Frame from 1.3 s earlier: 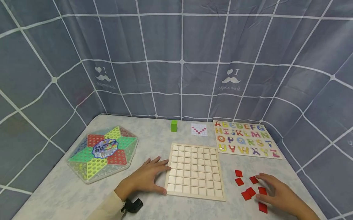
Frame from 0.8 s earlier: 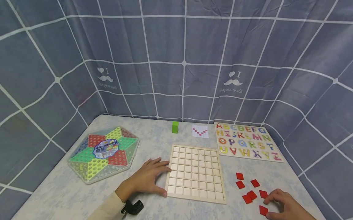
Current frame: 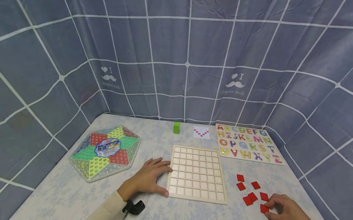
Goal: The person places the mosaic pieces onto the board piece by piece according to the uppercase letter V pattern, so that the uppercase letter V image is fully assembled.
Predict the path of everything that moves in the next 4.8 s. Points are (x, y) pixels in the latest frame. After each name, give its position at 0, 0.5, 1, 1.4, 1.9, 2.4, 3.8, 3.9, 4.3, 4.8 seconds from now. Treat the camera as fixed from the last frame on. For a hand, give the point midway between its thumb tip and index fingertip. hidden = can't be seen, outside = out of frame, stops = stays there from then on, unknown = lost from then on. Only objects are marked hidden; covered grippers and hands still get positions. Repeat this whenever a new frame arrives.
red square mosaic tile: (265, 209) (266, 201) (218, 172) (182, 156) (177, 160) stops
right hand: (263, 211) (264, 204) (217, 174) (181, 159) (176, 161) (176, 161) (176, 163) (176, 162) (220, 167) (241, 181)

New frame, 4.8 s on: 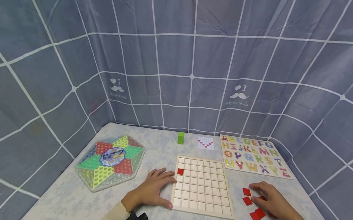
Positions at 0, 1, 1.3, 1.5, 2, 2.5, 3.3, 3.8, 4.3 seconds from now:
red square mosaic tile: (247, 192) (247, 189) (234, 177) (214, 174) (188, 178) stops
right hand: (247, 194) (245, 191) (233, 180) (212, 175) (186, 180) (185, 181) (186, 181) (189, 174) (252, 192)

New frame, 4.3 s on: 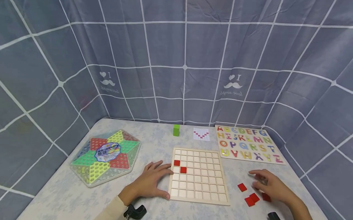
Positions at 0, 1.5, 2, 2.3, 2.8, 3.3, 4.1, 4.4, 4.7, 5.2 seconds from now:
red square mosaic tile: hidden (250, 178) (198, 170) (191, 175) (191, 177) stops
right hand: (246, 180) (247, 182) (200, 172) (192, 178) (190, 180) (189, 180) (189, 181) (194, 176) (225, 181) (240, 189)

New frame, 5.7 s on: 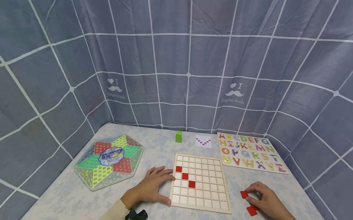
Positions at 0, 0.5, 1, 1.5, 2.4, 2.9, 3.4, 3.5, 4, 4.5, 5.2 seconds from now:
red square mosaic tile: (244, 194) (244, 194) (244, 193) (239, 186) (201, 187) (200, 192) stops
right hand: (243, 197) (243, 198) (243, 197) (237, 189) (200, 190) (199, 195) stops

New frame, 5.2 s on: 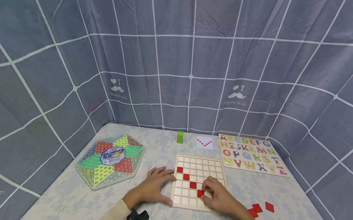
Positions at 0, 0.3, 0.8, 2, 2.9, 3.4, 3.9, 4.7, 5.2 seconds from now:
red square mosaic tile: (270, 207) (270, 207) (270, 207) (269, 206) (250, 187) (210, 180) (208, 186) stops
right hand: (200, 196) (201, 197) (200, 197) (270, 209) (248, 189) (209, 182) (207, 188) stops

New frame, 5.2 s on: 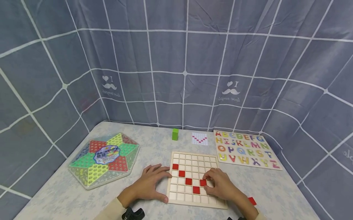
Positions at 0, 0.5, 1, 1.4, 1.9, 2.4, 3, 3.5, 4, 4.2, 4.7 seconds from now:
red square mosaic tile: (252, 201) (252, 201) (252, 201) (252, 201) (251, 200) (242, 193) (215, 172) (209, 176) stops
right hand: (201, 184) (229, 187) (248, 203) (249, 202) (249, 202) (240, 193) (213, 174) (207, 177) stops

